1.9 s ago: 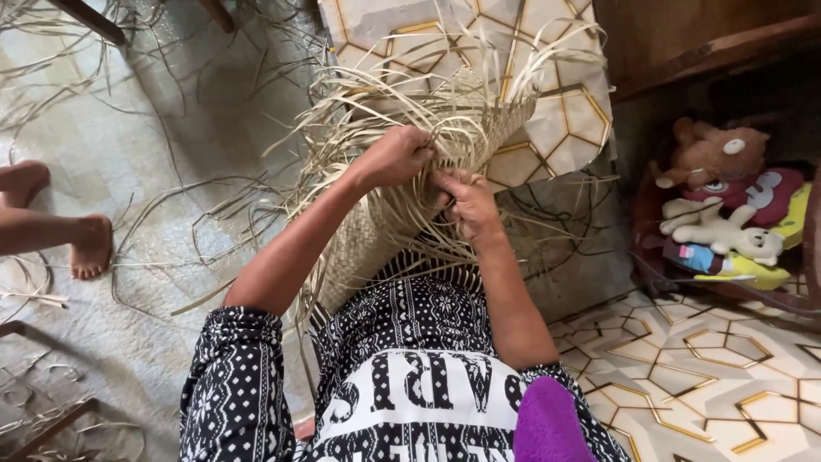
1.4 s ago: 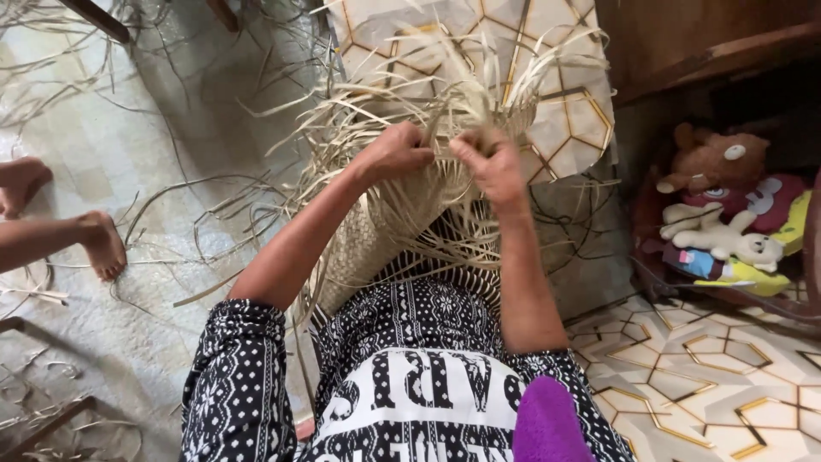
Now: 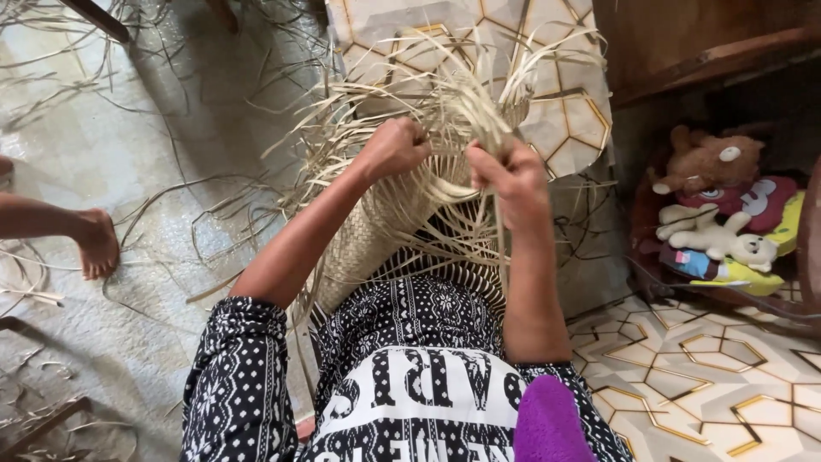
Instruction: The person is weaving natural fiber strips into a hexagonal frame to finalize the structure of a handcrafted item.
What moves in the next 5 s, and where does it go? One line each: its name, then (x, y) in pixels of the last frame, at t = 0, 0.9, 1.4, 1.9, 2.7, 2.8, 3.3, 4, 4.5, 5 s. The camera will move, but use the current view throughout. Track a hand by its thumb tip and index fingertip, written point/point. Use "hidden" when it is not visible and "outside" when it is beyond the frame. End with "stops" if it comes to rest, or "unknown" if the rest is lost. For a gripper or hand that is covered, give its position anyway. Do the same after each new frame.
right hand: (464, 158)/(467, 156) (440, 147)/(443, 149) (434, 163)/(437, 162) (435, 154)/(444, 157) (417, 169)/(426, 167) (440, 158)/(447, 164) (445, 153)/(453, 151) (433, 166)/(441, 156) (442, 177)/(442, 178) (445, 135)/(460, 130)

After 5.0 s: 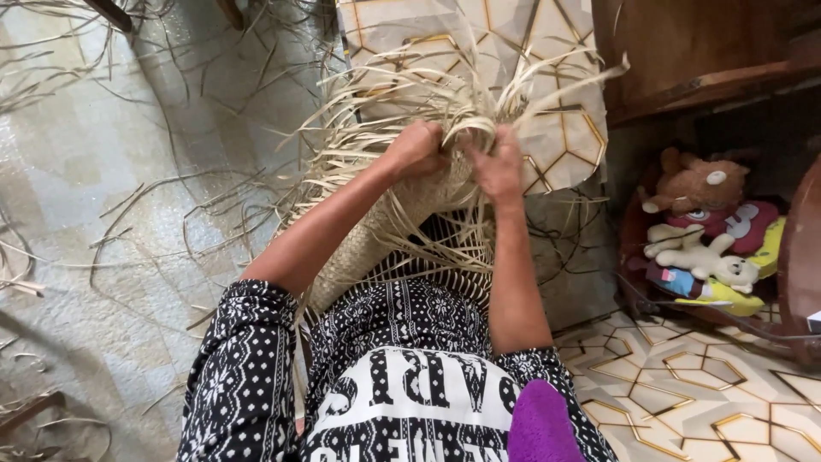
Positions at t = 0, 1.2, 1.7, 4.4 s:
partly woven straw piece with loose fiber strips: (410, 185) (409, 183) (408, 182) (392, 189)
right hand: (453, 139)/(467, 135) (460, 136)/(464, 142) (445, 146)/(448, 141) (452, 252)/(451, 242)

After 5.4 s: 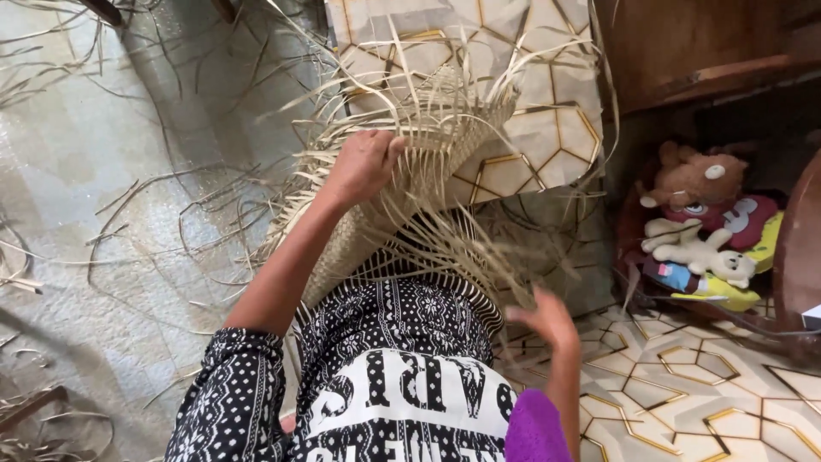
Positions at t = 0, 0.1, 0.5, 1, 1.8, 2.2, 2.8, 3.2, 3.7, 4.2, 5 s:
partly woven straw piece with loose fiber strips: (398, 186) (399, 185) (398, 184) (396, 185) (401, 182) (404, 179) (404, 179) (402, 181) (402, 185) (401, 184) (373, 193)
left hand: (402, 150)/(387, 158) (402, 152)/(391, 156) (411, 167)/(408, 163) (406, 166)/(401, 168) (416, 161)/(408, 164) (415, 155)/(406, 161) (405, 153)/(397, 160) (404, 151)/(397, 159) (457, 176)/(468, 171) (450, 154)/(462, 158) (319, 184)/(322, 178)
right hand: (504, 312)/(533, 291) (508, 256)/(524, 235) (425, 135)/(442, 134) (498, 69)/(495, 73) (460, 154)/(459, 156) (460, 149)/(457, 147) (531, 125)/(534, 138) (729, 167)/(739, 167) (469, 161)/(467, 150) (466, 167)/(465, 160) (396, 224)/(398, 210)

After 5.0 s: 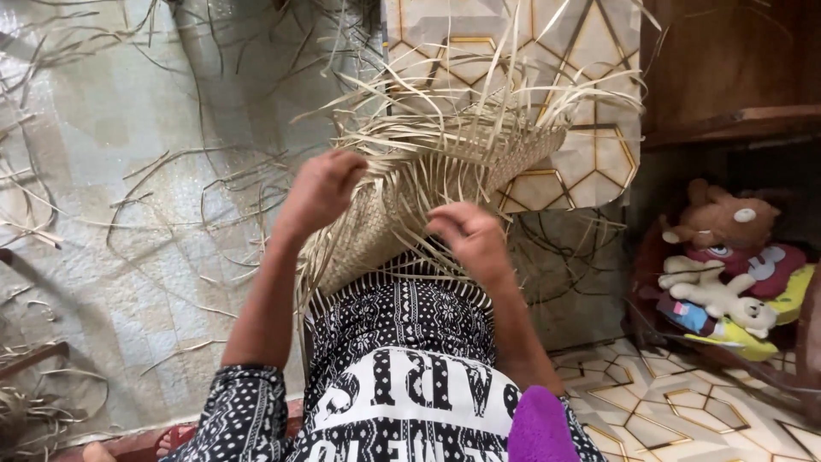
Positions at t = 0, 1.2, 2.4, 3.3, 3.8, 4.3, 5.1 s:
partly woven straw piece with loose fiber strips: (413, 190) (429, 184) (440, 179) (446, 189) stops
left hand: (361, 174)/(365, 169) (445, 167)/(429, 147) (461, 164)/(454, 167) (460, 166)/(466, 172) (462, 171)/(453, 171) (462, 174)/(460, 176) (463, 168)/(451, 172)
right hand: (432, 222)/(436, 209) (440, 282)/(451, 263) (530, 161)/(536, 158) (465, 185)/(465, 188) (465, 194)/(463, 207) (499, 158)/(493, 159) (480, 166)/(483, 171)

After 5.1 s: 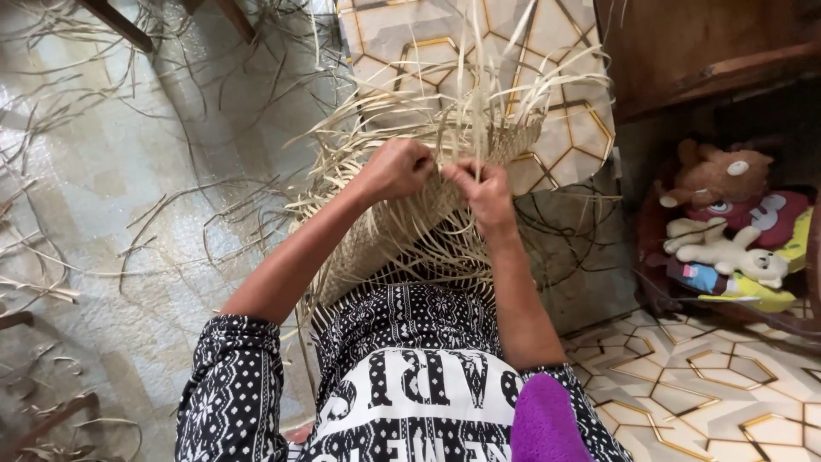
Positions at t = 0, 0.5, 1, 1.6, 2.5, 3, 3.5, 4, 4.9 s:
left hand: (429, 173)/(418, 178) (432, 177)/(417, 178) (431, 182)/(422, 180) (432, 172)/(424, 178) (441, 174)/(432, 175) (438, 183)/(428, 180) (436, 171)/(430, 174) (443, 174)/(434, 175) (447, 176)/(438, 177)
right hand: (441, 168)/(446, 173) (440, 191)/(439, 207) (473, 150)/(482, 146) (451, 178)/(463, 194) (442, 187)/(439, 187) (478, 148)/(483, 149) (437, 184)/(436, 182) (446, 189)/(449, 203) (472, 152)/(476, 151)

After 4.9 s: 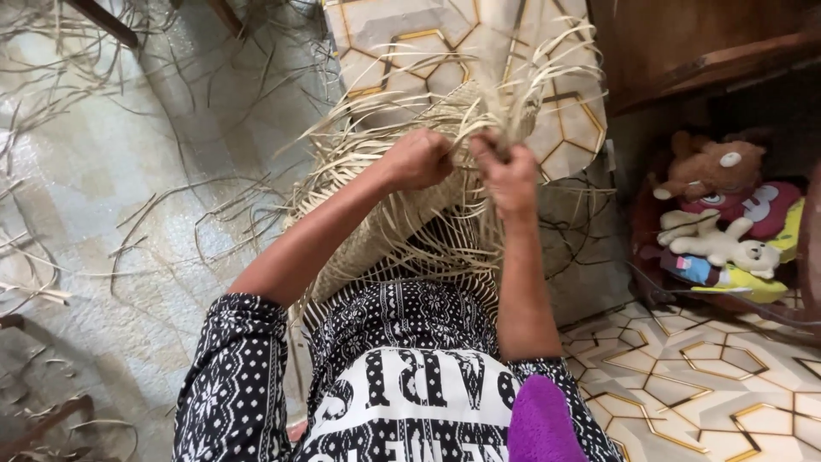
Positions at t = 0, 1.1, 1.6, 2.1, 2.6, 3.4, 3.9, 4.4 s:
left hand: (447, 169)/(438, 171) (445, 175)/(442, 173) (443, 170)/(439, 169) (440, 165)/(434, 165) (444, 168)/(441, 167) (451, 166)/(441, 165) (444, 154)/(440, 154) (449, 166)/(448, 161)
right hand: (475, 145)/(478, 144) (463, 156)/(470, 156) (454, 156)/(457, 161) (454, 175)/(460, 173) (462, 177)/(455, 191) (456, 156)/(461, 158) (467, 160)/(474, 168) (469, 153)/(476, 159)

